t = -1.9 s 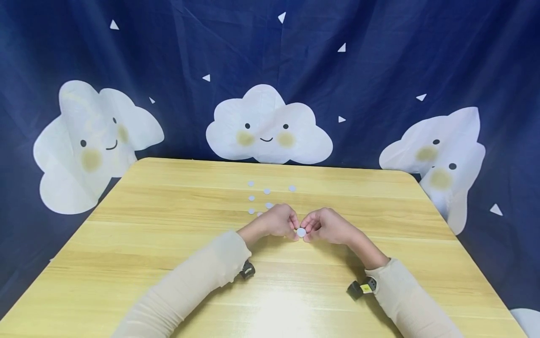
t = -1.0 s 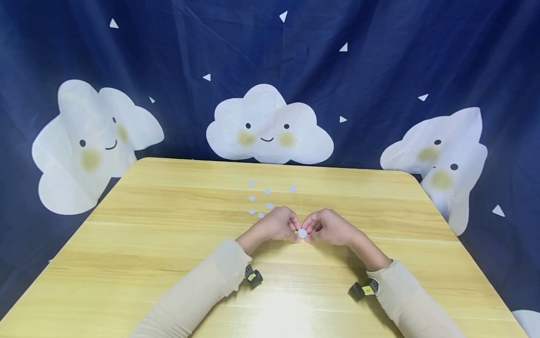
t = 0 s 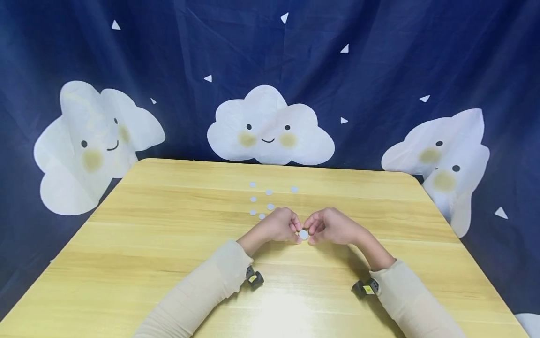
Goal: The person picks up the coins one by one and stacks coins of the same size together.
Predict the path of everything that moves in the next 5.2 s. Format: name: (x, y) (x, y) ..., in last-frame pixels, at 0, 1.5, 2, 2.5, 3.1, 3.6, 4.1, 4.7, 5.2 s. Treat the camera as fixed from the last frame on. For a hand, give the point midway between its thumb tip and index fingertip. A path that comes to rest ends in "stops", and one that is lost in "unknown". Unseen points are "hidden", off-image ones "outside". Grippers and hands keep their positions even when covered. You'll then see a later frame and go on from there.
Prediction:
large silver coin: (294, 190) (295, 190) (293, 190) (293, 190) (293, 192) (297, 195) (300, 203) (306, 215) (309, 224)
right hand: (307, 237) (296, 190) (293, 190) (292, 192) (293, 191) (299, 193) (302, 200) (306, 213) (310, 223)

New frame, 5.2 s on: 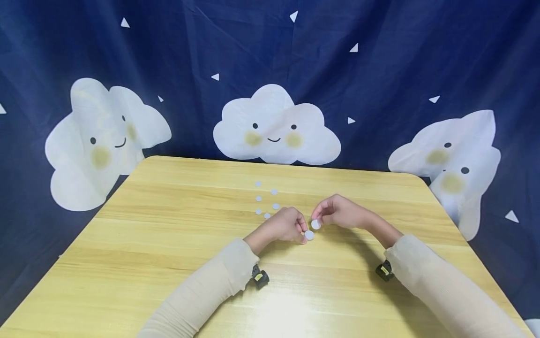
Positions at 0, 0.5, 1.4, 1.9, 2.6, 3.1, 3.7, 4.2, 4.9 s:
large silver coin: (316, 224) (314, 231) (310, 235) stops
left hand: (304, 240) (303, 240) (304, 240) (304, 240) (304, 240) (304, 240) (304, 239) (304, 239) (278, 213)
right hand: (316, 223) (314, 229) (312, 232) (314, 232) (313, 238) stops

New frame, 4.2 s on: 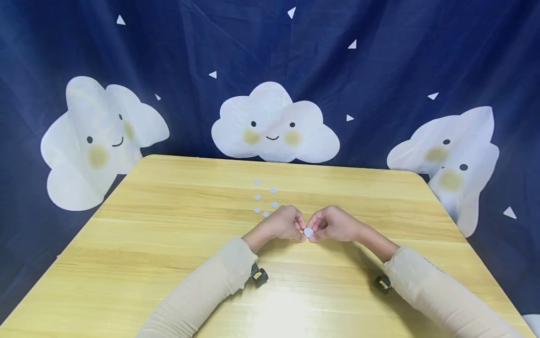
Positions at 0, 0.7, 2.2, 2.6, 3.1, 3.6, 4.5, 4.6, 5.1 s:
medium silver coin: (256, 182) (256, 182) (257, 182) (257, 182) (256, 183) (253, 187) (247, 202) (247, 205) (249, 215)
left hand: (303, 237) (277, 211) (252, 180) (256, 181) (256, 183) (251, 188) (243, 204) (243, 206) (246, 216)

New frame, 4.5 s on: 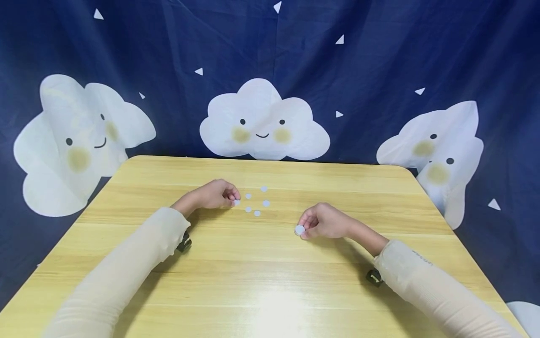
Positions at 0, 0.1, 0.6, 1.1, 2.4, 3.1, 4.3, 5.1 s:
medium silver coin: (237, 202) (237, 205) (240, 215) (247, 221) (262, 230) stops
left hand: (233, 204) (234, 206) (236, 216) (244, 223) (258, 232) stops
right hand: (300, 235) (300, 236) (300, 236) (301, 236) (301, 235) (292, 215) (264, 203) (270, 203)

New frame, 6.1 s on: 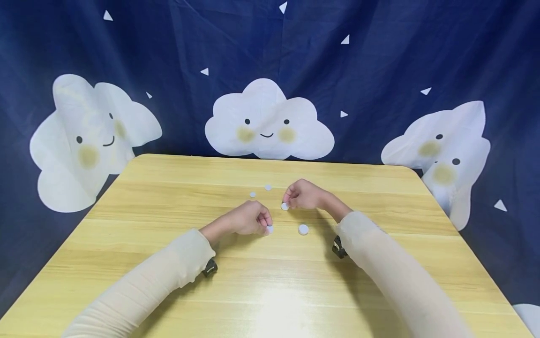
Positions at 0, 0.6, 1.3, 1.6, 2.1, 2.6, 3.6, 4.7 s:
medium silver coin: (285, 206) (284, 216) (273, 226) stops
left hand: (266, 232) (266, 231) (264, 231) (263, 232) (263, 232) (263, 232) (263, 228) (265, 185)
right hand: (286, 205) (285, 216) (273, 224) (273, 227) (271, 226) (273, 230) stops

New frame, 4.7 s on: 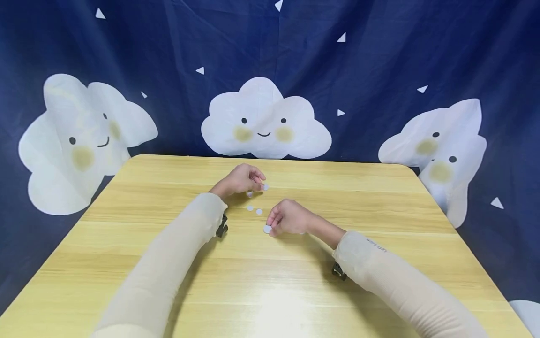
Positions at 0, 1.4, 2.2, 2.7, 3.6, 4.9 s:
medium silver coin: (265, 187) (265, 186) (262, 188) (261, 201) (261, 226) (265, 228)
left hand: (262, 185) (262, 188) (258, 185) (258, 200) (257, 226) (259, 230)

